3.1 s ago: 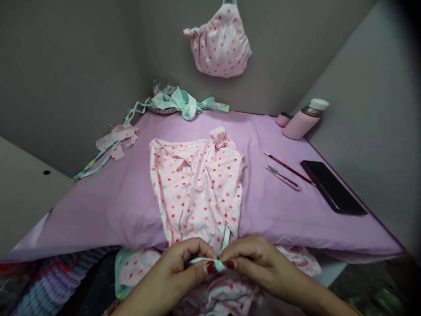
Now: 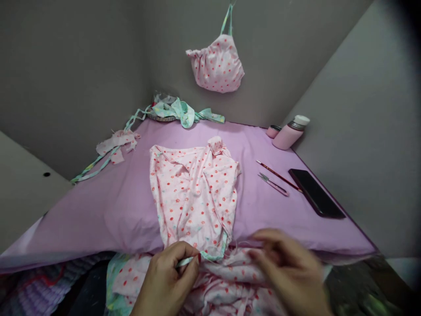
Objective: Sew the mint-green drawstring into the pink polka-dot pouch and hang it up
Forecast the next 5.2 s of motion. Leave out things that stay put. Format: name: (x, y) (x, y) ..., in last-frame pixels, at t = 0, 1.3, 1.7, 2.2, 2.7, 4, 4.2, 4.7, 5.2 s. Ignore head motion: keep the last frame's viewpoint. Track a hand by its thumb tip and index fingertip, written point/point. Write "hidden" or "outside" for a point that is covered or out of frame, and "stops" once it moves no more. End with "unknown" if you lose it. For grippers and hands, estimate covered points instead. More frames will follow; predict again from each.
mint-green drawstring: (206, 256) (209, 261) (212, 267) (214, 266) (216, 266) (215, 264) (216, 265) (217, 275) (216, 273)
left hand: (196, 256)/(200, 266) (197, 262)/(202, 272) (207, 265)/(209, 278) (209, 265)/(214, 273) (207, 270)/(214, 276) (206, 265)/(216, 265) (207, 265)/(218, 266) (210, 272)/(215, 279) (214, 266)/(217, 279)

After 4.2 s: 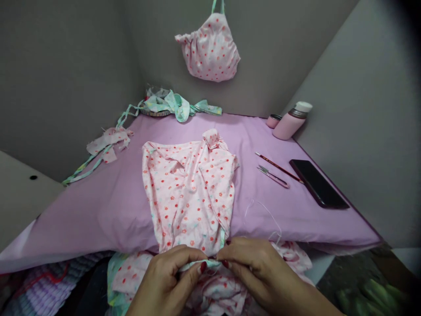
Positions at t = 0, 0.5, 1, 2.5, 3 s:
mint-green drawstring: (211, 263) (213, 273) (211, 272) stops
left hand: (202, 263)/(213, 264) (205, 271)/(211, 277) (208, 265)/(212, 277) (201, 269)/(208, 272) (200, 267)/(208, 275)
right hand: (229, 262)/(214, 271) (226, 266)/(216, 277) (221, 267)/(213, 277) (219, 263)/(214, 275) (220, 270)/(215, 282)

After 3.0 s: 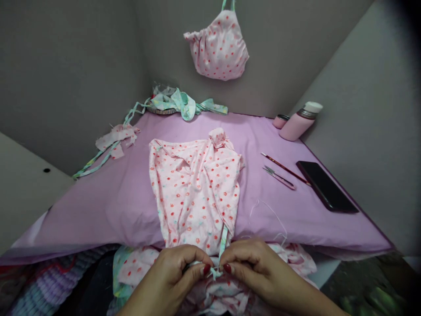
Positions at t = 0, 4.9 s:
mint-green drawstring: (214, 272) (203, 251)
left hand: (205, 264)/(213, 272) (194, 243)/(196, 253)

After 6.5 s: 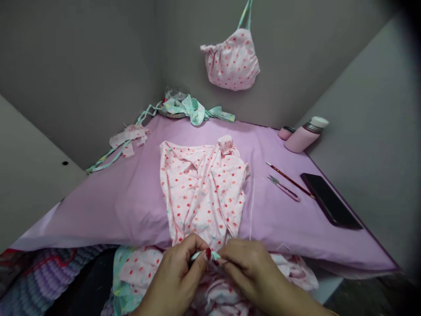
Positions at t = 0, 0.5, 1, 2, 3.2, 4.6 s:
mint-green drawstring: (214, 256) (220, 267) (223, 266) (207, 261) (222, 261) (217, 256)
sewing needle with thread: (218, 256) (222, 258) (225, 234) (215, 253) (231, 235) (213, 238)
left hand: (206, 252)/(208, 262) (213, 261)/(217, 271) (216, 262)/(219, 270) (216, 260)/(219, 268) (212, 258)/(218, 267) (213, 249)/(213, 255)
right hand: (221, 263)/(221, 272) (226, 259)/(215, 254) (230, 238)/(234, 248) (218, 250)/(211, 253) (234, 239)/(240, 255) (225, 273)/(217, 284)

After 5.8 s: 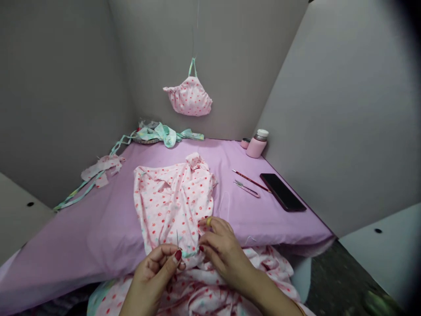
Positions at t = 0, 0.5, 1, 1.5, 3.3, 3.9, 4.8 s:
mint-green drawstring: (186, 255) (178, 241) (184, 247) (188, 258) (188, 268) (188, 272) hidden
sewing needle with thread: (178, 240) (163, 230) (170, 233) (181, 244) (226, 181) (223, 194) (247, 149)
left hand: (182, 252)/(179, 255) (171, 244)/(167, 241) (176, 246)/(174, 244) (186, 253)/(185, 260) (190, 258)/(185, 270) (191, 262)/(186, 274) unknown

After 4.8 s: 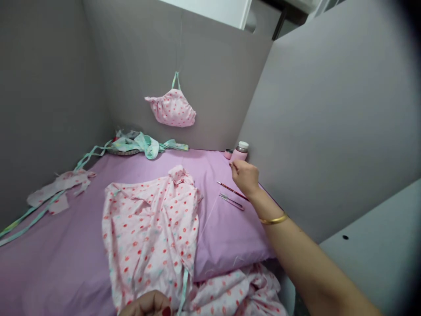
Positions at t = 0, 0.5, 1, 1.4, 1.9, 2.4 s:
mint-green drawstring: hidden hidden hidden (175, 290) (167, 298) (166, 300)
sewing needle with thread: (230, 163) (210, 181) stops
pink thread snips: (232, 202) (232, 202) (235, 204) (189, 275) (182, 290) (178, 291)
right hand: (232, 166)/(232, 170) (213, 175)/(214, 170) (232, 209)/(233, 211) (193, 276)/(188, 298) (185, 292)/(176, 299) (181, 295)/(171, 303)

